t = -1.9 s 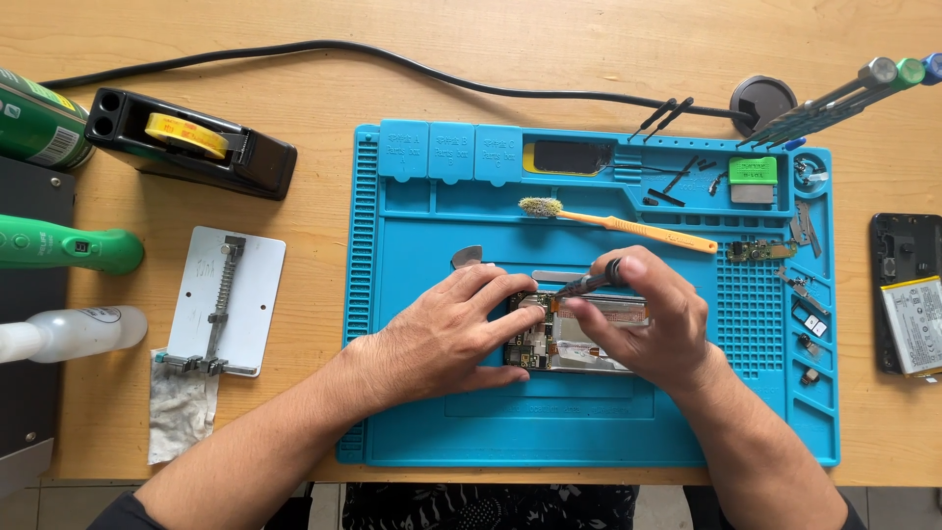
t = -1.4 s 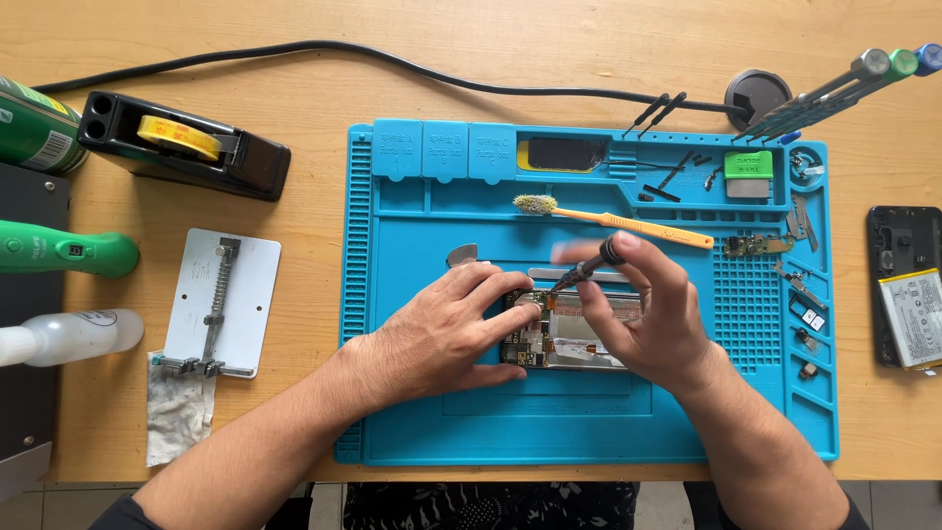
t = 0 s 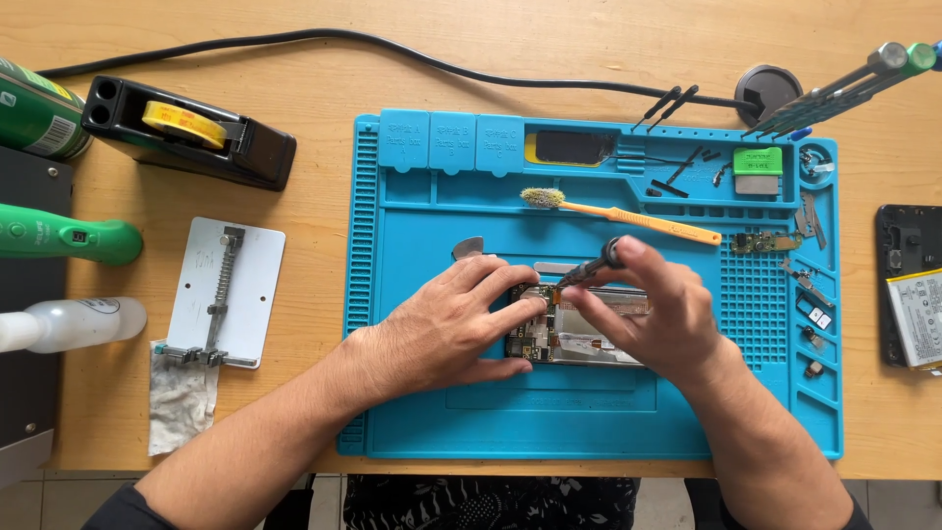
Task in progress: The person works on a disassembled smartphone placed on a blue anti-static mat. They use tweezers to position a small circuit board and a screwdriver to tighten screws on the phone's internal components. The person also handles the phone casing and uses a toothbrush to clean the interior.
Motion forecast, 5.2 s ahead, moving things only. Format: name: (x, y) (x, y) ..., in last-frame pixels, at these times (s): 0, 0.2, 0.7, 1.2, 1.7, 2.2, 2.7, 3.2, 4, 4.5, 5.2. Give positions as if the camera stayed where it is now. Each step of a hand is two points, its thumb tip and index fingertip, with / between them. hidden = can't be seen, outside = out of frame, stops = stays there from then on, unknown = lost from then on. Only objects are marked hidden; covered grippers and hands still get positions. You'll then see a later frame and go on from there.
right hand: (571, 288)/(618, 238) (569, 283)/(618, 239) (607, 273)/(634, 249) (592, 288)/(586, 270) (591, 315)/(573, 249) (599, 305)/(634, 266) (614, 294)/(614, 279) (615, 292)/(617, 278) (615, 291)/(621, 275) (603, 294)/(632, 269) (615, 291)/(625, 275)

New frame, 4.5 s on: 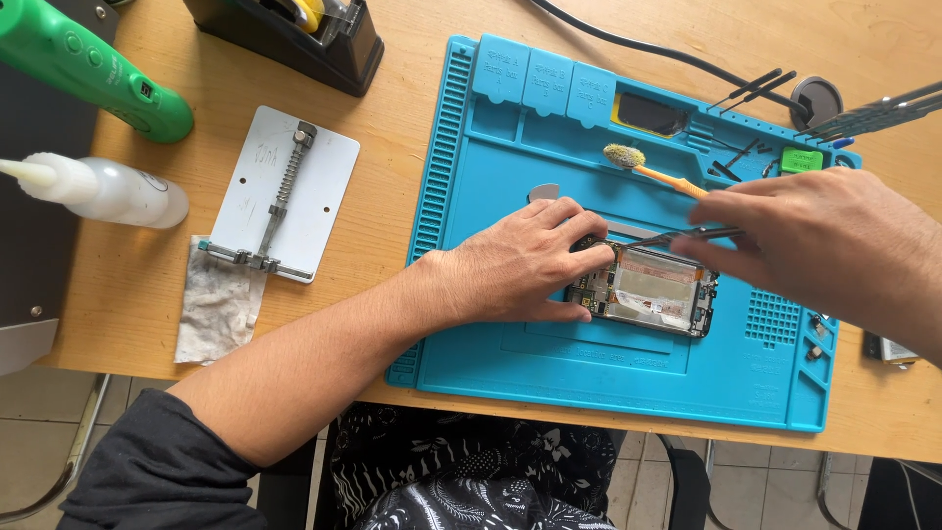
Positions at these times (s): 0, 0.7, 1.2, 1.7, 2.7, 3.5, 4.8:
right hand: (680, 251)/(706, 233) (692, 249)/(700, 237) (675, 262)/(689, 223) (675, 250)/(730, 241) (676, 247)/(734, 247) (680, 254)/(722, 253) (671, 249)/(691, 240)

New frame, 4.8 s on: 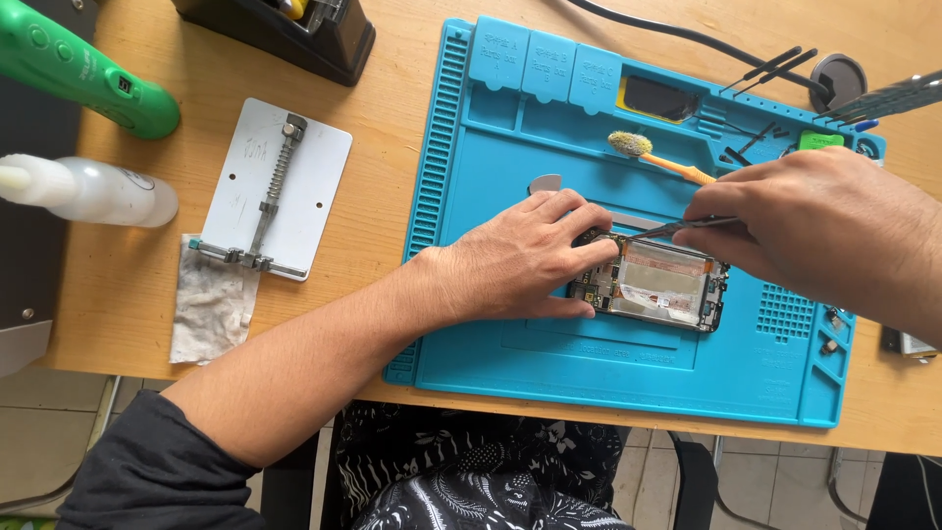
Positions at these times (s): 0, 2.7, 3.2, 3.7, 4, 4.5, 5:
silver precision screwdriver with black cap: (680, 227) (708, 189) stops
opened smartphone chassis with circuit board: (649, 283) (728, 248) (769, 235) (778, 232) (741, 247) (698, 235) (714, 245)
right hand: (681, 241)/(701, 231) (730, 249)/(757, 227) (767, 237)/(789, 215) (778, 240)/(799, 219) (718, 248)/(741, 229) (728, 265)/(732, 214) (757, 259)/(736, 233)

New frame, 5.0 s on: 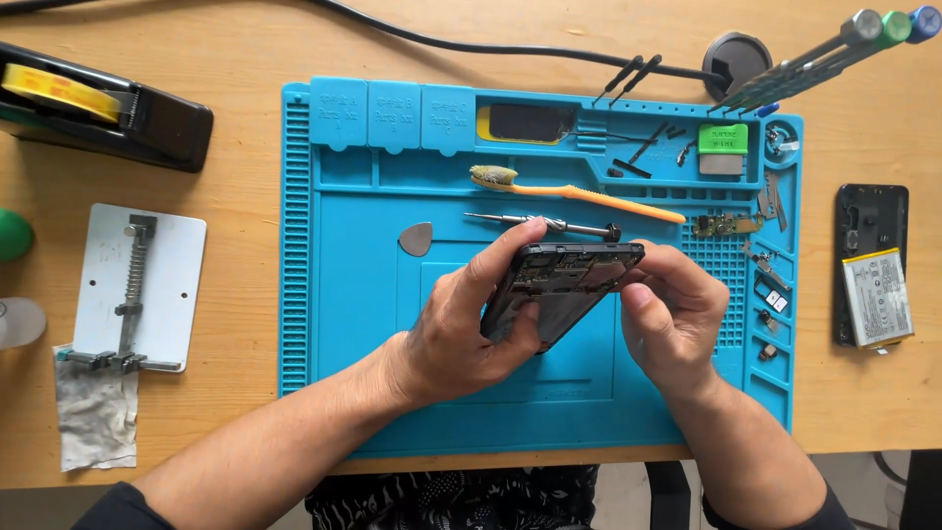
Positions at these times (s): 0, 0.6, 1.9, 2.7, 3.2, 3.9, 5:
opened smartphone chassis with circuit board: (562, 289) (574, 301) (525, 343) (540, 356) (540, 359) (544, 352) (545, 322)
left hand: (533, 307)/(535, 222) (543, 318)/(552, 255) (535, 334)/(585, 330) (563, 348)/(578, 338) (567, 350)/(579, 339) (575, 349)/(601, 337) (544, 301)/(524, 204)
right hand: (631, 288)/(612, 258) (634, 303)/(624, 279) (586, 328)/(592, 313) (580, 347)/(585, 324) (579, 347)/(586, 326) (586, 337)/(603, 321) (592, 296)/(595, 222)

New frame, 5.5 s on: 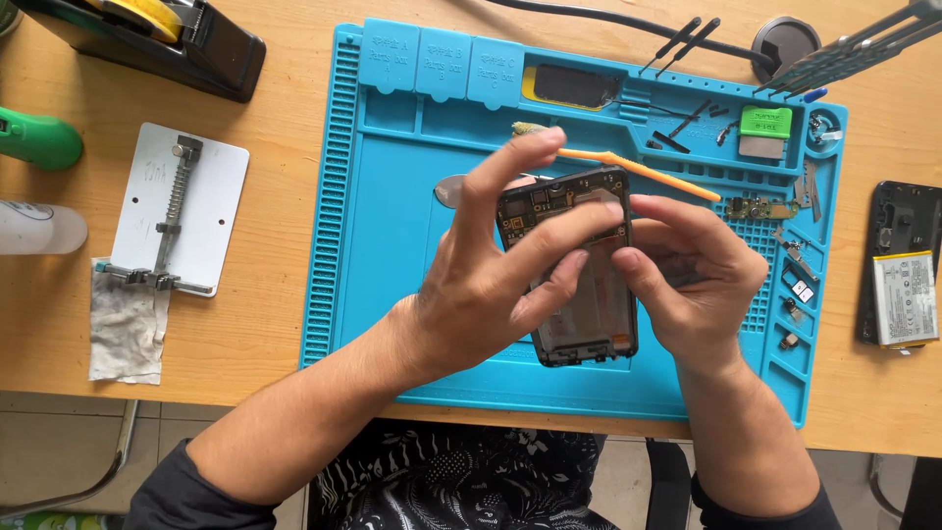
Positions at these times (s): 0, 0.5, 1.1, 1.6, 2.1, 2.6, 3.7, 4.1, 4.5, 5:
opened smartphone chassis with circuit board: (574, 268) (580, 271) (583, 268) (593, 290) (599, 296) (599, 307) (599, 310) (598, 318) (600, 322) (600, 330)
left hand: (580, 239)/(611, 209) (579, 238)/(624, 232) (600, 263)/(631, 249) (628, 301)/(642, 291) (624, 306)/(650, 304) (618, 317)/(647, 314) (628, 316)/(649, 318) (629, 321)/(657, 321) (640, 326)/(660, 324) (638, 337)/(655, 334)
right hand: (616, 253)/(640, 203) (625, 253)/(636, 218) (638, 257)/(640, 238) (651, 301)/(659, 274) (647, 309)/(649, 284) (653, 318)/(650, 293) (650, 319)/(653, 294) (652, 322)/(656, 301) (658, 332)/(662, 305) (655, 354)/(661, 309)

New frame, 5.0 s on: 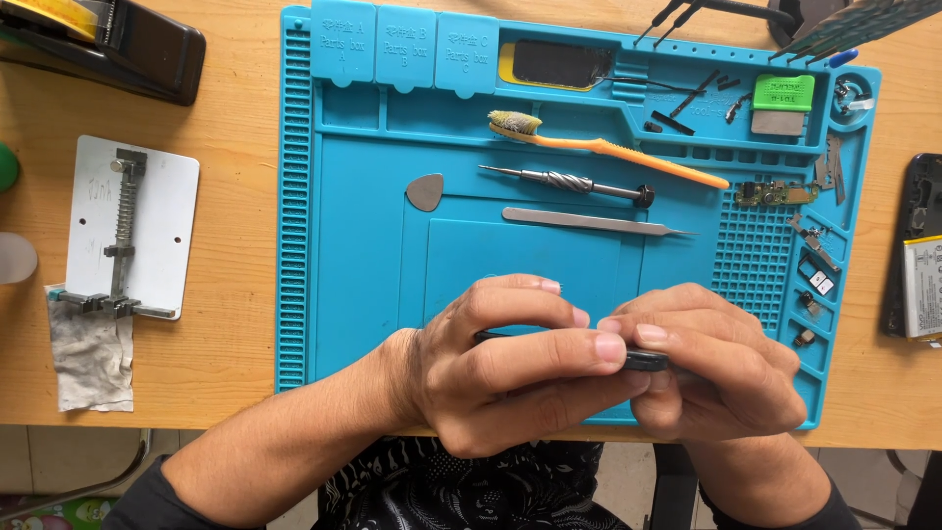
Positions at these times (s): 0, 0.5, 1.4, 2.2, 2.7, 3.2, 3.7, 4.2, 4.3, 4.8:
opened smartphone chassis with circuit board: (581, 361) (582, 365) (582, 371) (583, 357) (595, 350) (604, 286) (586, 277) (562, 279) (554, 273) (583, 309)
left hand: (623, 372)/(641, 373) (622, 376)/(640, 383) (626, 392)/(630, 385) (613, 369)/(628, 361) (583, 392)/(573, 412) (571, 307)/(561, 266) (562, 275)/(569, 214) (551, 281)/(548, 202) (543, 274)/(542, 198) (555, 300)/(568, 320)
right hand: (643, 386)/(651, 333) (641, 384)/(649, 339) (644, 393)/(645, 339) (644, 389)/(646, 329) (647, 343)/(649, 323) (679, 277)/(672, 254) (650, 257)/(641, 235) (631, 268)/(615, 238) (606, 277)/(599, 242) (584, 310)/(602, 289)

